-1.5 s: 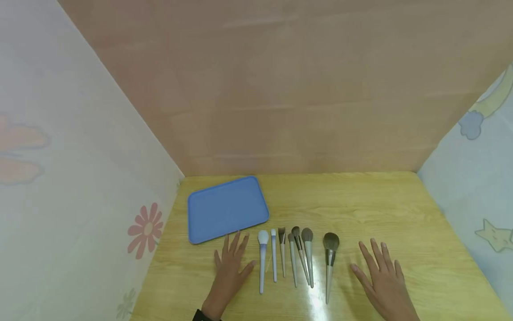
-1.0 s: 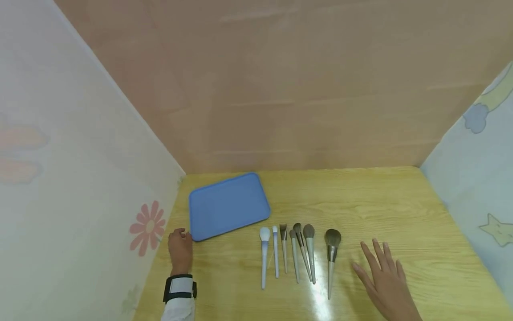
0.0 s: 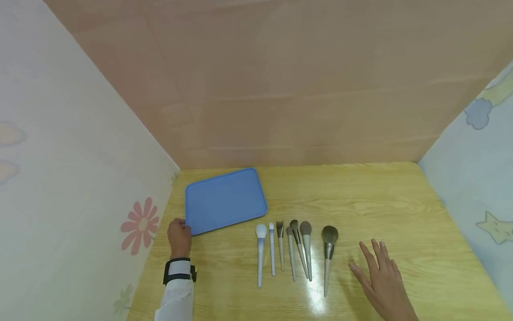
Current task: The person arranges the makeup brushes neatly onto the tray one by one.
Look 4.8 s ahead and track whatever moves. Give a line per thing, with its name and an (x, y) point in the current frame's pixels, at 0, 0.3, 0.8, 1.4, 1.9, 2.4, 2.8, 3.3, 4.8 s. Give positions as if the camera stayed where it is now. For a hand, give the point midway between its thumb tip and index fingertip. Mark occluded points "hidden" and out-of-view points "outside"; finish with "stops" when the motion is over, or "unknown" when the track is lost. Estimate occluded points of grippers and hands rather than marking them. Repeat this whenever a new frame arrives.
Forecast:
blue plastic tray: (225, 201) (227, 199) (231, 198) (237, 196) (243, 194) (248, 193) (252, 192) (259, 191) (275, 190)
left hand: (186, 227) (186, 223) (190, 220) (196, 216) (202, 213) (208, 210) (212, 208) (219, 206) (234, 204)

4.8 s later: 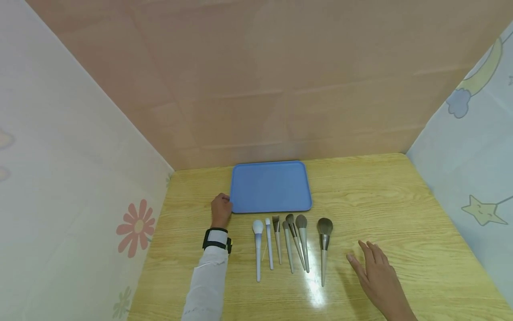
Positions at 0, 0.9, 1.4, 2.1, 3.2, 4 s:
blue plastic tray: (270, 186) (277, 185) (280, 185) stops
left hand: (231, 202) (237, 201) (241, 200) (245, 200) stops
right hand: (361, 254) (360, 255) (355, 254) (340, 255) (330, 260) (330, 264)

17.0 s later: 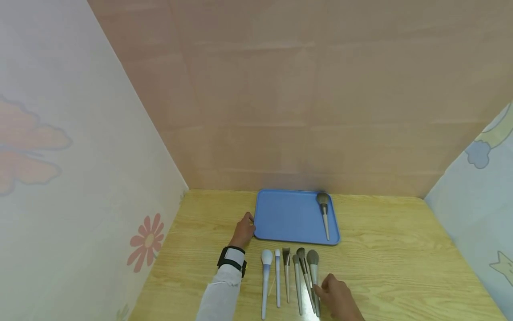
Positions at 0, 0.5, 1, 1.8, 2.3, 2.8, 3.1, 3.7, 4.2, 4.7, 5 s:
medium gray-bristled blush brush: (315, 280) (315, 280) (315, 281) (321, 261) (318, 249) (319, 239) (319, 236) (316, 227) (313, 220) (314, 216) (313, 216)
right hand: (324, 294) (321, 293) (321, 294) (328, 273) (323, 259) (325, 249) (324, 245) (321, 237) (318, 230) (318, 225) (317, 224)

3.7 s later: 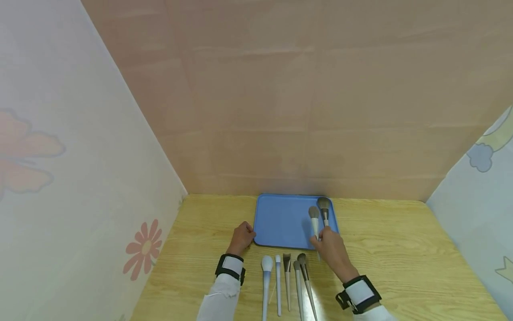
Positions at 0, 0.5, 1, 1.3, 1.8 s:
medium gray-bristled blush brush: (317, 232) (313, 225) (315, 221) stops
right hand: (323, 242) (320, 235) (319, 230) stops

